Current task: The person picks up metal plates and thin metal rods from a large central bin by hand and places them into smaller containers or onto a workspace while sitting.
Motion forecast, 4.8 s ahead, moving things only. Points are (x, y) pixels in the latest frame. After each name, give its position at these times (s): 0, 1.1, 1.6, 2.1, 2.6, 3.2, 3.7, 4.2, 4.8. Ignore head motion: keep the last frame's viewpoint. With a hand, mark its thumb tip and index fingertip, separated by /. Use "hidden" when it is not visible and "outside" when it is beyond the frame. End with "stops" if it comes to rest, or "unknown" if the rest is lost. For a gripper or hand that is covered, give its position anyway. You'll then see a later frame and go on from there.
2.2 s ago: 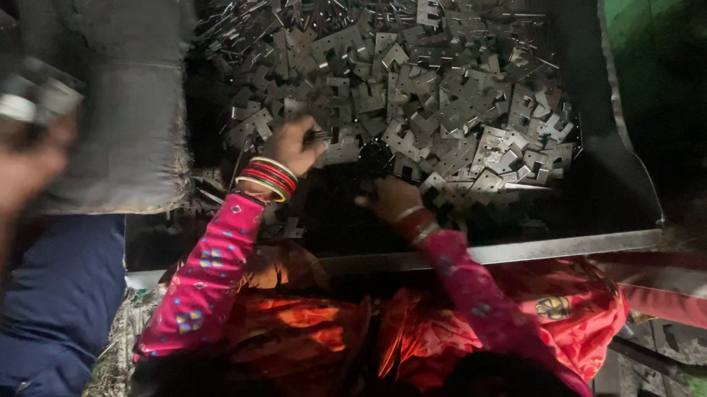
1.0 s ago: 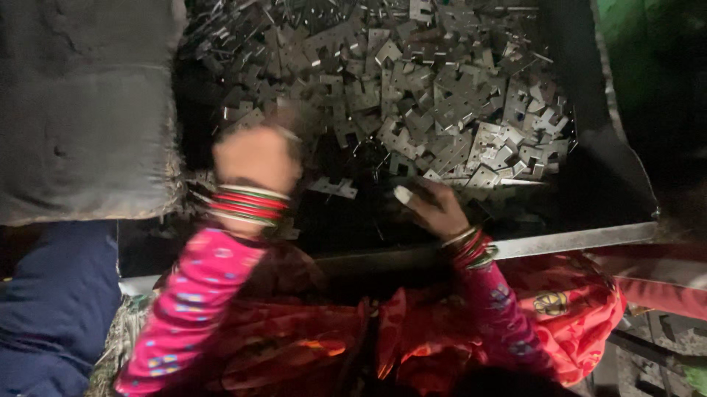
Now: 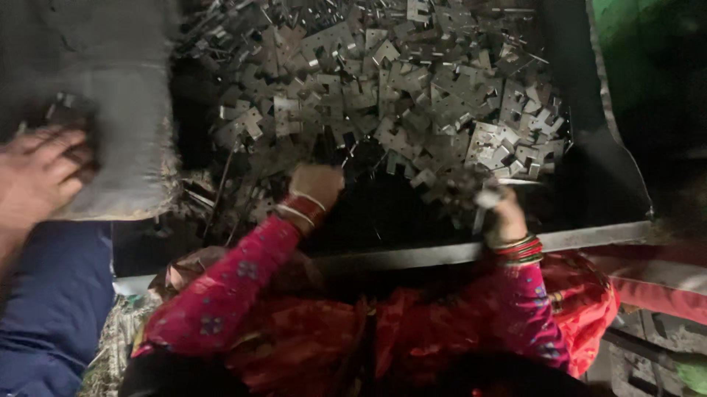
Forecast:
notched metal hinge plate: (326, 176) (375, 192) (66, 99) (60, 121) hidden hidden hidden hidden hidden
notched metal hinge plate: (475, 198) (388, 195) (83, 103) (80, 121) hidden hidden hidden hidden hidden
notched metal hinge plate: hidden hidden hidden hidden (293, 131) (332, 147) (364, 166) (89, 95) (71, 115)
notched metal hinge plate: hidden hidden hidden (421, 198) (440, 198) (459, 178) (376, 173) (111, 97) (92, 118)
notched metal hinge plate: hidden hidden hidden hidden hidden hidden hidden (431, 153) (465, 190)
left hand: (335, 181)/(334, 180) (381, 202)/(372, 176) (78, 113)/(46, 107) (297, 158)/(293, 156) (305, 152)/(302, 145) (332, 141)/(335, 135) (353, 192)/(346, 170) (98, 103)/(69, 84) (291, 171)/(292, 175)
right hand: (449, 213)/(445, 191) (402, 184)/(387, 184) (422, 197)/(443, 175) (421, 202)/(437, 185) (440, 189)/(429, 173) (436, 191)/(435, 177) (385, 187)/(380, 177) (419, 180)/(423, 163) (490, 175)/(479, 171)

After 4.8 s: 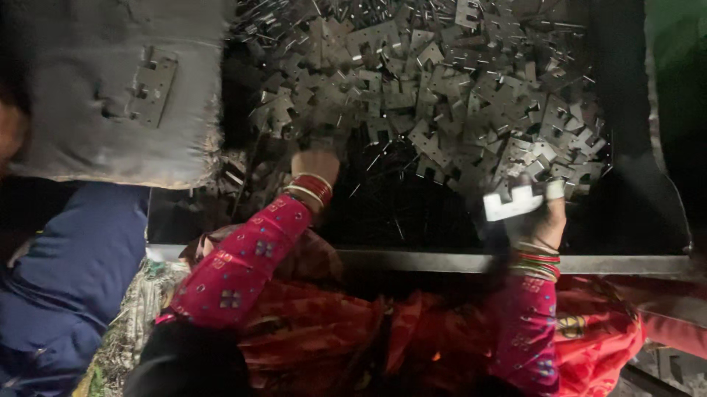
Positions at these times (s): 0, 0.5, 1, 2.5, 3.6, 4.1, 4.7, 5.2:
notched metal hinge plate: hidden (346, 135) (371, 156) (88, 98) (88, 98) (88, 98) (88, 98) hidden
notched metal hinge plate: (513, 203) (408, 229) (512, 176) (108, 100) (108, 100) (108, 100) (108, 100) hidden
notched metal hinge plate: hidden hidden hidden hidden hidden (377, 166) (165, 59) (102, 102)
notched metal hinge plate: hidden hidden hidden (502, 170) (512, 182) (435, 191) (178, 62) (117, 96)
left hand: (328, 165)/(327, 169) (348, 155)/(342, 145) (375, 141)/(379, 139) (339, 173)/(331, 175) (386, 224)/(391, 181) (372, 144)/(376, 144) (187, 77)/(171, 57) (329, 149)/(328, 151)
right hand: (532, 191)/(520, 186) (400, 239)/(407, 223) (516, 169)/(499, 165) (529, 170)/(522, 167) (484, 181)/(485, 174) (444, 183)/(435, 178) (416, 182)/(428, 166) (420, 192)/(428, 175)

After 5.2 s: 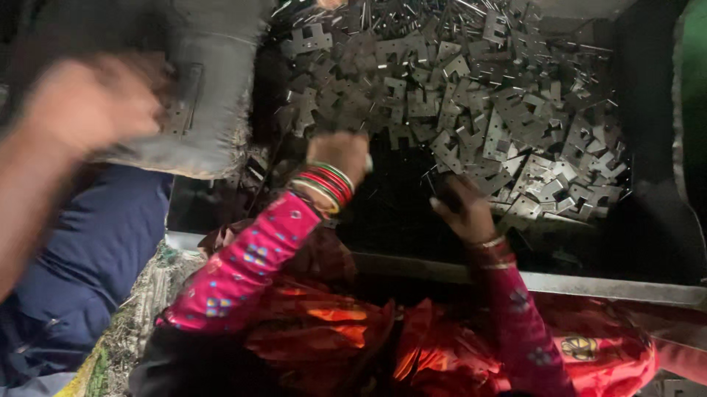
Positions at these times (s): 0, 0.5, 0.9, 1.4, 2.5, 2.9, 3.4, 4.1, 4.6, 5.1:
notched metal hinge plate: hidden hidden (368, 165) (362, 111) hidden hidden hidden hidden hidden hidden
notched metal hinge plate: (447, 193) (530, 201) (391, 206) (506, 201) hidden hidden hidden hidden hidden hidden
notched metal hinge plate: hidden hidden hidden hidden hidden hidden (360, 121) (419, 181) (190, 64) (162, 87)
notched metal hinge plate: hidden hidden hidden hidden (478, 185) (519, 204) (380, 193) (446, 205) (204, 68) (179, 91)
left hand: (354, 155)/(352, 157) (357, 210)/(353, 208) (371, 162)/(365, 155) (379, 123)/(368, 91) (214, 80)/(191, 64) (344, 225)/(336, 222) (360, 128)/(361, 117) (420, 198)/(412, 174) (191, 79)/(184, 86) (354, 177)/(351, 178)
right hand: (440, 205)/(450, 188) (560, 189)/(532, 179) (399, 214)/(401, 202) (511, 191)/(502, 190) (454, 208)/(468, 193) (564, 202)/(529, 193) (375, 201)/(386, 192) (455, 204)/(440, 198) (457, 188)/(475, 160) (466, 179)/(465, 164)

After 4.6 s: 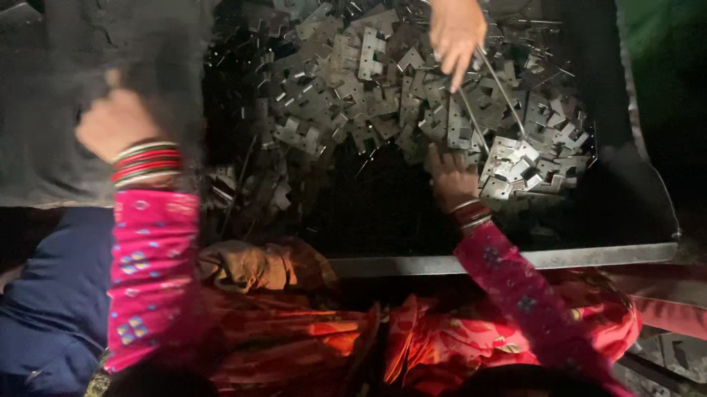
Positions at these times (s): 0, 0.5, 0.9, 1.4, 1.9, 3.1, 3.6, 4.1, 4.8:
notched metal hinge plate: (130, 88) (103, 116) hidden hidden hidden hidden hidden hidden hidden
notched metal hinge plate: (146, 90) (122, 117) hidden hidden hidden hidden hidden hidden hidden
notched metal hinge plate: hidden hidden hidden (341, 162) (310, 130) hidden (33, 129) stops
notched metal hinge plate: hidden hidden (435, 172) (467, 167) (447, 171) hidden (52, 130) stops
notched metal hinge plate: hidden hidden hidden hidden hidden hidden (297, 121) (325, 122) (378, 170)
notched metal hinge plate: hidden hidden hidden hidden hidden (421, 169) (470, 158) (346, 206) (406, 185)
left hand: (136, 103)/(129, 112) (319, 179)/(316, 180) (319, 191)/(316, 196) (336, 147)/(349, 142) (311, 119)/(309, 100) (97, 85)/(46, 61) (314, 139)/(314, 119) (341, 140)/(326, 117) (383, 190)/(369, 175)
right hand: (423, 175)/(436, 145) (431, 165)/(428, 151) (435, 177)/(438, 163) (462, 159)/(457, 151) (429, 168)/(431, 159) (408, 192)/(424, 154) (484, 188)/(472, 164) (352, 209)/(359, 201) (420, 178)/(404, 178)

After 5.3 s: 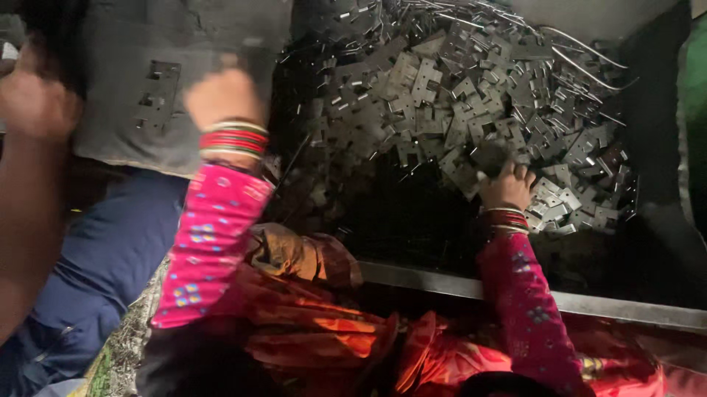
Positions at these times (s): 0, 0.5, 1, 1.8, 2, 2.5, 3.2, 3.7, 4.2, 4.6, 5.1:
notched metal hinge plate: (230, 68) (170, 95) (170, 95) (170, 95) (170, 95) (170, 95) (170, 95) hidden hidden hidden hidden
notched metal hinge plate: (243, 72) (188, 99) (188, 99) (188, 99) (188, 99) (188, 99) (188, 99) hidden hidden hidden hidden
notched metal hinge plate: hidden hidden (355, 118) (396, 130) (415, 178) (175, 62) (142, 99) stops
notched metal hinge plate: hidden (460, 175) (464, 173) (492, 172) (431, 182) (189, 63) (160, 102) stops
notched metal hinge plate: hidden hidden hidden hidden hidden hidden hidden (348, 127) (379, 127) (426, 170) (325, 105)
notched metal hinge plate: hidden hidden hidden hidden hidden hidden (456, 173) (441, 170) (466, 177) (450, 185) (342, 104)
left hand: (241, 91)/(236, 90) (346, 135)/(345, 132) (357, 141)/(360, 133) (377, 131)/(376, 120) (412, 187)/(403, 165) (202, 82)/(196, 89) (344, 141)/(342, 141) (359, 149)/(354, 124) (371, 131)/(365, 122) (423, 179)/(414, 161) (347, 131)/(346, 122)
right hand: (479, 174)/(513, 157) (484, 174)/(492, 166) (445, 175)/(454, 171) (509, 167)/(493, 164) (433, 179)/(424, 173) (452, 166)/(480, 151) (478, 172)/(483, 159) (428, 173)/(435, 169) (459, 172)/(473, 172) (467, 182)/(453, 183) (388, 159)/(408, 143)

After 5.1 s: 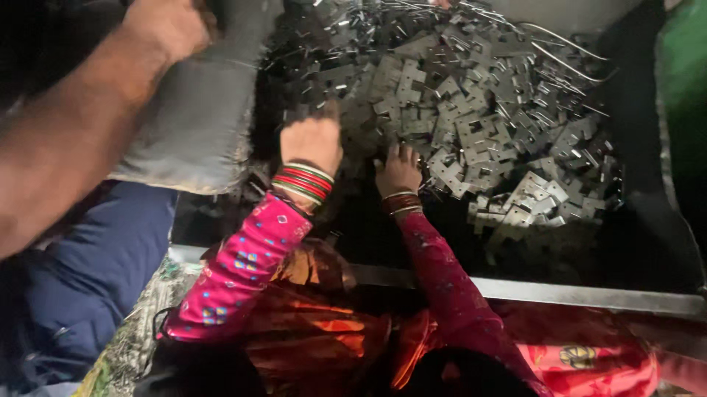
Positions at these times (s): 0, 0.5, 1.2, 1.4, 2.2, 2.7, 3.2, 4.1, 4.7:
notched metal hinge plate: (309, 112) (155, 97) hidden hidden hidden hidden hidden hidden hidden
notched metal hinge plate: (326, 110) (172, 99) hidden hidden hidden hidden hidden hidden hidden
notched metal hinge plate: hidden hidden (349, 127) (354, 129) (398, 161) (273, 91) (154, 116) stops
notched metal hinge plate: hidden (398, 155) (492, 216) (454, 179) (447, 211) (290, 91) (172, 118) stops
notched metal hinge plate: hidden hidden hidden hidden hidden hidden hidden (380, 147) (329, 121)
notched metal hinge plate: hidden hidden hidden hidden hidden hidden hidden (434, 176) (491, 197)
left hand: (333, 137)/(331, 128) (163, 96)/(155, 92) (360, 153)/(366, 136) (362, 157)/(364, 149) (385, 174)/(389, 156) (282, 122)/(279, 110) (271, 125)/(260, 130) (360, 150)/(361, 146) (330, 113)/(336, 106)
right hand: (378, 161)/(397, 145) (393, 174)/(399, 161) (497, 203)/(489, 184) (439, 183)/(443, 179) (459, 195)/(451, 195) (429, 178)/(443, 165) (431, 174)/(446, 160) (431, 181)/(439, 178) (508, 177)/(501, 181)

